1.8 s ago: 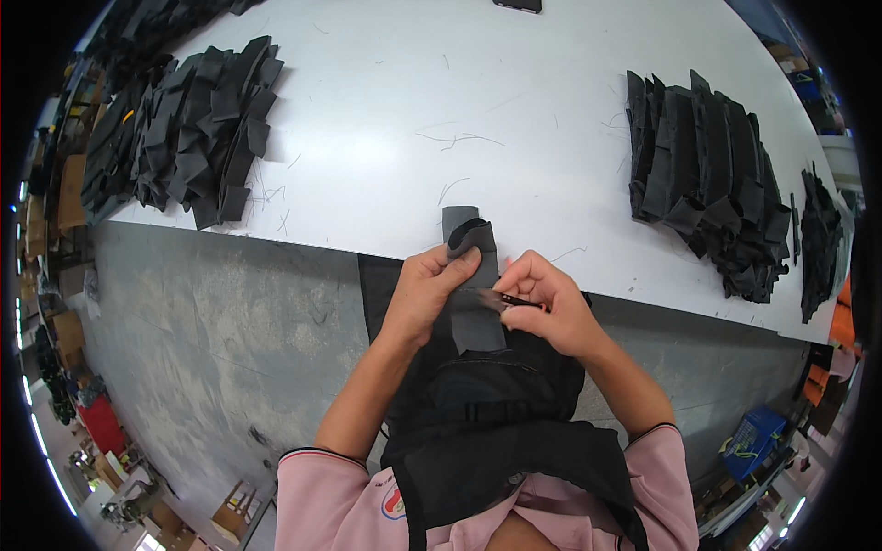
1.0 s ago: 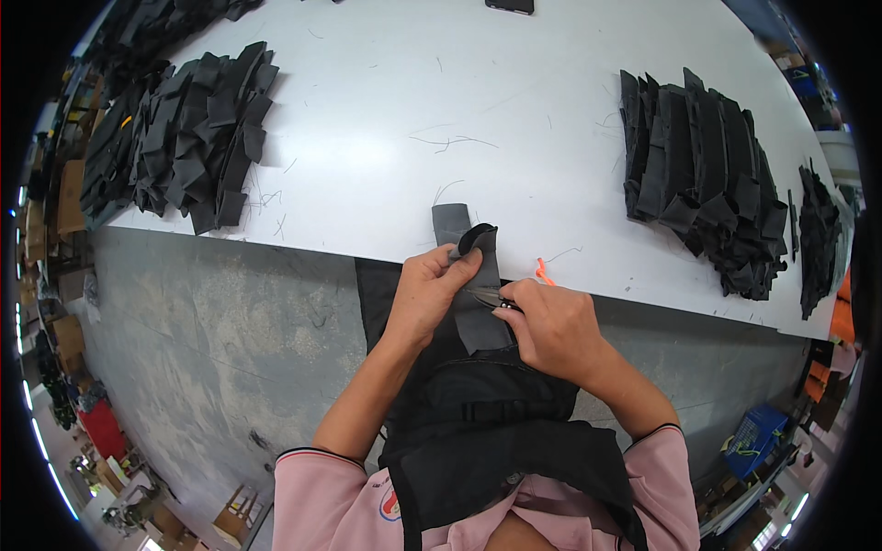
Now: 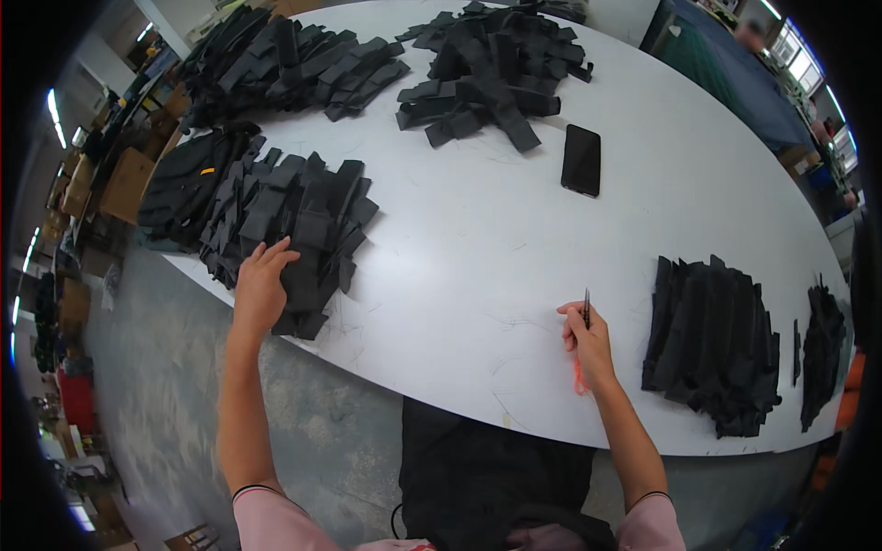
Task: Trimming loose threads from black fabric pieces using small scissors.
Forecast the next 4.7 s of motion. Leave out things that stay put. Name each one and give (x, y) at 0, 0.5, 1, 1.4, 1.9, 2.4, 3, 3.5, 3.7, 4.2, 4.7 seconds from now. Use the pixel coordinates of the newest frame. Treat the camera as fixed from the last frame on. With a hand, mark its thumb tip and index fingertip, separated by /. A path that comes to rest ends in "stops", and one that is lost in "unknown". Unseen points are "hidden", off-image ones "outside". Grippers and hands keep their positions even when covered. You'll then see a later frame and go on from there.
small thread snips with orange ribbon: (587, 311) (616, 195) (597, 171) (607, 175) (721, 350) (701, 353) (638, 365) (591, 391) (585, 389) (576, 386) (567, 383)
black fabric strip: hidden hidden hidden hidden hidden (675, 335) (622, 348) (560, 359) (548, 360) (537, 371) (535, 380)
long black fabric strip: hidden hidden hidden hidden hidden hidden (619, 288) (604, 301) stops
black fabric strip: hidden hidden hidden hidden hidden hidden (620, 370) (629, 342) stops
left hand: (275, 276)/(290, 258) (541, 202)/(541, 164) (556, 198)/(545, 154) (567, 202)/(553, 156) (646, 282)/(640, 241) (671, 347)/(670, 301) (619, 347)/(624, 320) (560, 369)/(569, 344) (544, 361)/(549, 343) (542, 377)/(529, 344) (543, 394)/(526, 352)
right hand: (566, 309)/(557, 314) (607, 192)/(606, 187) (588, 169)/(592, 163) (600, 173)/(609, 164) (714, 340)/(720, 318) (685, 354)/(714, 331) (608, 372)/(627, 333) (564, 387)/(572, 359) (561, 383)/(572, 358) (549, 389)/(561, 359) (548, 381)/(555, 366)

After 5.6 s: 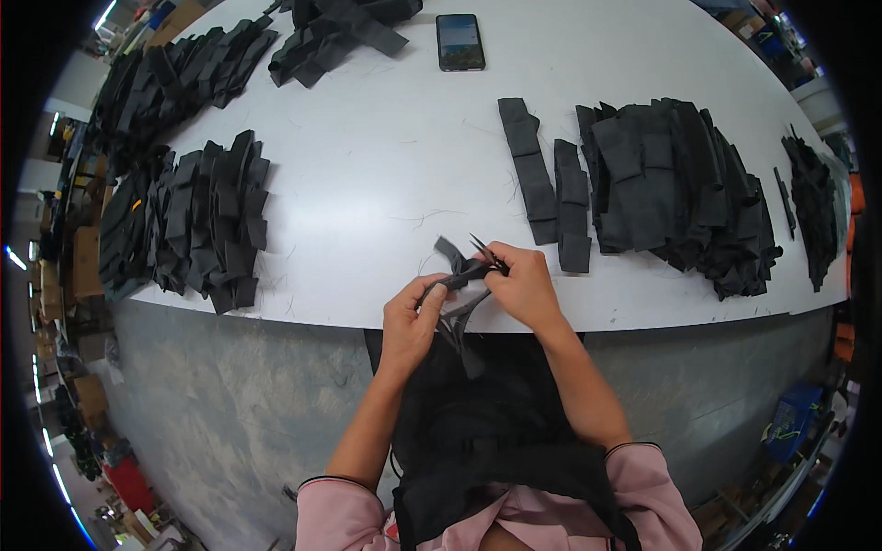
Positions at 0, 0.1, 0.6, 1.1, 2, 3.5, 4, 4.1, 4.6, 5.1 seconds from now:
small thread snips with orange ribbon: (491, 256) (491, 259) (480, 301) (480, 307) (466, 324) (482, 317) (478, 312) (481, 310) (478, 331) (465, 347)
black fabric strip: (459, 292) (456, 305) (447, 317) (447, 323) (433, 335) (438, 280) (434, 276) (429, 280) (422, 277) (422, 285)
left hand: (439, 282)/(447, 284) (434, 277)/(452, 288) (424, 259)/(450, 289) (427, 266)/(449, 298) (429, 268)/(453, 303) (453, 312)/(426, 278) (451, 310)/(424, 278) (445, 311)/(424, 276) (405, 274)/(449, 267) (393, 278)/(443, 266)
right hand: (498, 275)/(488, 259) (488, 289)/(472, 279) (488, 311)/(480, 285) (484, 314)/(481, 293) (480, 332)/(473, 317) (495, 330)/(488, 308) (488, 322)/(489, 301) (486, 321)/(484, 301) (469, 338)/(473, 317) (464, 354)/(461, 334)

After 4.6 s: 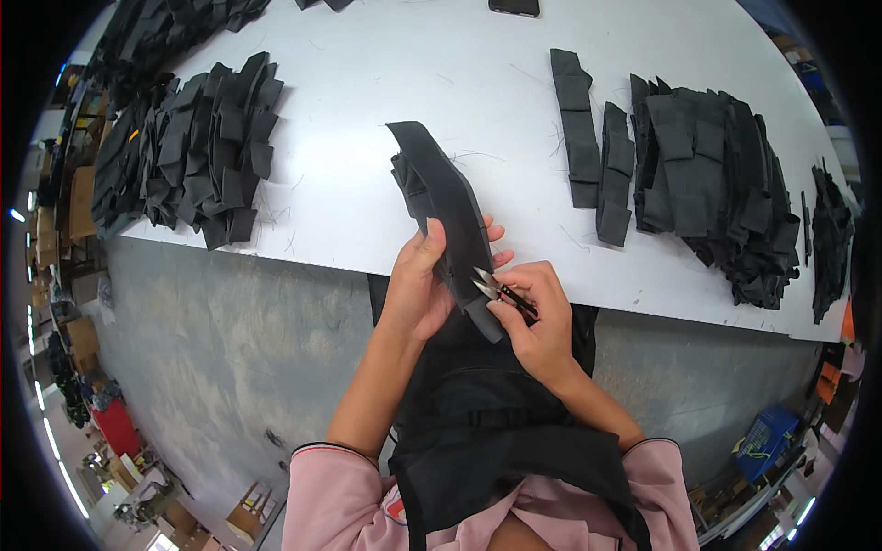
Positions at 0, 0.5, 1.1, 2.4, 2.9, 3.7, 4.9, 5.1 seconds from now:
small thread snips with orange ribbon: (504, 293) (489, 309) (501, 282) (515, 287) (521, 295) (525, 304) (546, 253) (547, 259)
black fabric strip: (449, 225) (447, 233) (451, 223) (458, 243) (470, 252) (474, 257) (482, 269) (480, 273)
left hand: (432, 218)/(478, 217) (416, 221)/(472, 215) (430, 229)/(466, 212) (433, 237)/(468, 235) (446, 244)/(477, 247) (455, 252)/(480, 253) (465, 267)/(483, 253) (461, 268)/(480, 257)
right hand: (493, 300)/(502, 277) (486, 317)/(488, 294) (500, 290)/(504, 268) (511, 296)/(518, 275) (513, 301)/(521, 283) (519, 311)/(527, 293) (546, 262)/(553, 245) (544, 264)/(550, 249)

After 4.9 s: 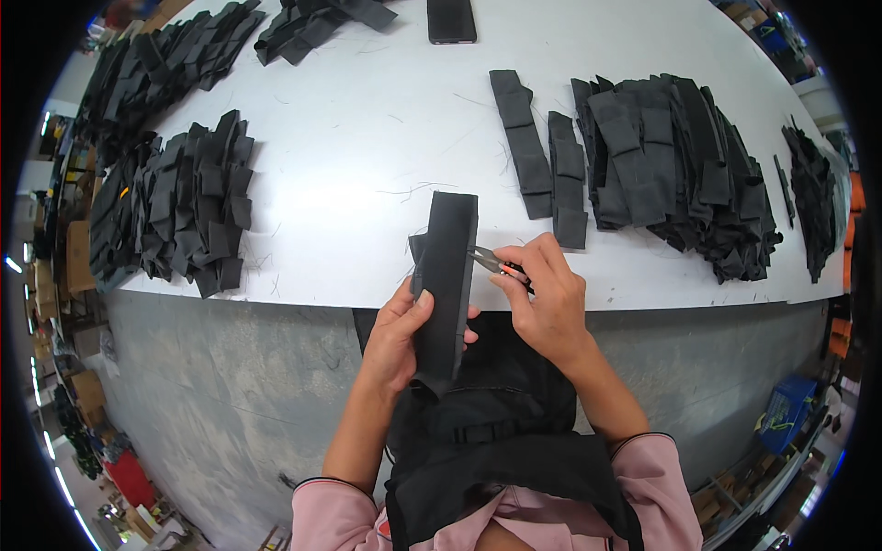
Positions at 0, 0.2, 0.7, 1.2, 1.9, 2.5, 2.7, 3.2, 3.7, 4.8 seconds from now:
small thread snips with orange ribbon: (500, 266) (503, 271) (488, 274) (511, 243) (512, 259) (503, 264) (505, 263) (510, 268) (520, 234) (486, 282)
black fabric strip: (444, 289) (444, 293) (448, 298) (464, 304) (454, 327) (449, 341) (445, 340) (442, 305) (472, 289) (453, 299)
left hand: (426, 289)/(445, 274) (424, 290)/(443, 279) (436, 293)/(453, 282) (451, 307)/(466, 289) (443, 281)/(471, 252) (444, 298)/(481, 268) (448, 300)/(471, 270) (463, 313)/(461, 262) (497, 309)/(456, 233) (460, 289)/(468, 287)
right hand: (502, 274)/(505, 257) (502, 276)/(504, 262) (493, 279)/(493, 263) (495, 256)/(500, 228) (504, 269)/(509, 249) (503, 272)/(503, 258) (506, 276)/(507, 262) (515, 277)/(520, 261) (491, 248)/(494, 246) (482, 287)/(485, 269)

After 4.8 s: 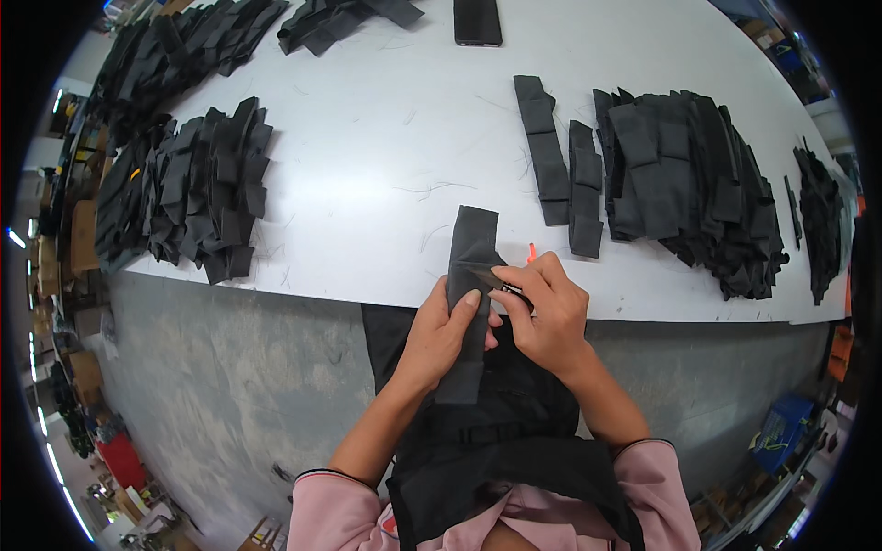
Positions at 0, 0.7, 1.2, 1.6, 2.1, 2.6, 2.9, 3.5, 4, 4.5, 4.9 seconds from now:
small thread snips with orange ribbon: (502, 285) (491, 281) (521, 279) (515, 313) (524, 325) (521, 308) (497, 303) (534, 276) (527, 272) (512, 270) (503, 269)
black fabric strip: (467, 300) (468, 301) (485, 282) (484, 286) (478, 287) (471, 270) (472, 274) (466, 280) (475, 280) (482, 284) (484, 287)
right hand: (497, 290)/(502, 271) (489, 290)/(495, 273) (501, 280)/(512, 273) (493, 305)/(499, 296) (500, 319)/(496, 300) (514, 317)/(523, 289) (509, 313)/(509, 294) (534, 284)/(541, 259) (532, 282)/(534, 265) (515, 277)/(517, 255) (517, 282)/(510, 257)

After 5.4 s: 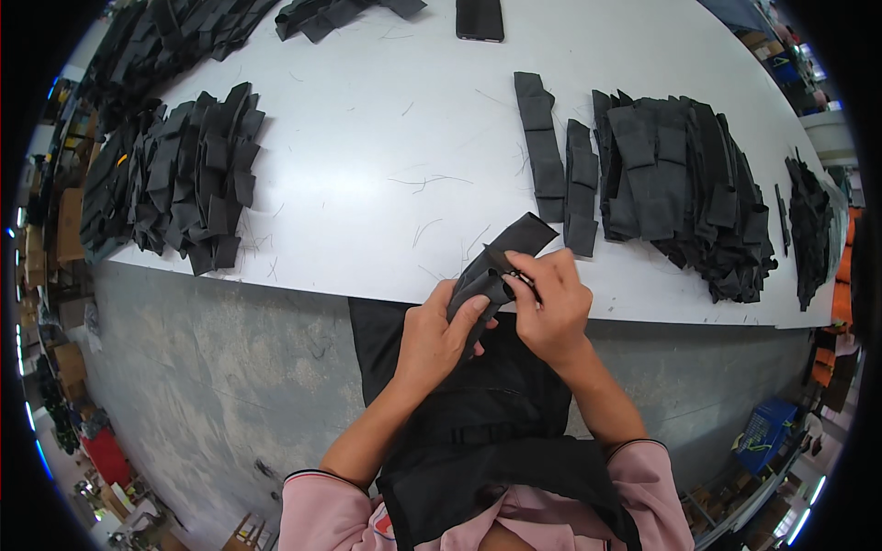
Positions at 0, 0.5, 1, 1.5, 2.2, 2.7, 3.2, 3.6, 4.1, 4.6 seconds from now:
small thread snips with orange ribbon: (511, 269) (492, 315) (481, 323) (454, 337) (467, 340) (472, 294) (473, 349) (479, 315) (478, 320) (476, 321)
black fabric strip: (484, 284) (418, 228) (413, 231) (415, 235) (396, 240) (409, 240) (417, 253) stops
left hand: (483, 295)/(478, 297) (413, 223)/(431, 229) (395, 222)/(434, 231) (389, 234)/(434, 235) (368, 243)/(422, 237) (390, 234)/(439, 233) (404, 237)/(435, 242) (408, 236)/(440, 240) stops
right hand: (515, 277)/(515, 255) (496, 326)/(494, 306) (490, 337)/(489, 318) (465, 346)/(462, 327) (476, 347)/(477, 330) (461, 303)/(456, 288) (475, 364)/(466, 341) (484, 325)/(482, 300) (486, 335)/(485, 311) (485, 335)/(482, 313)

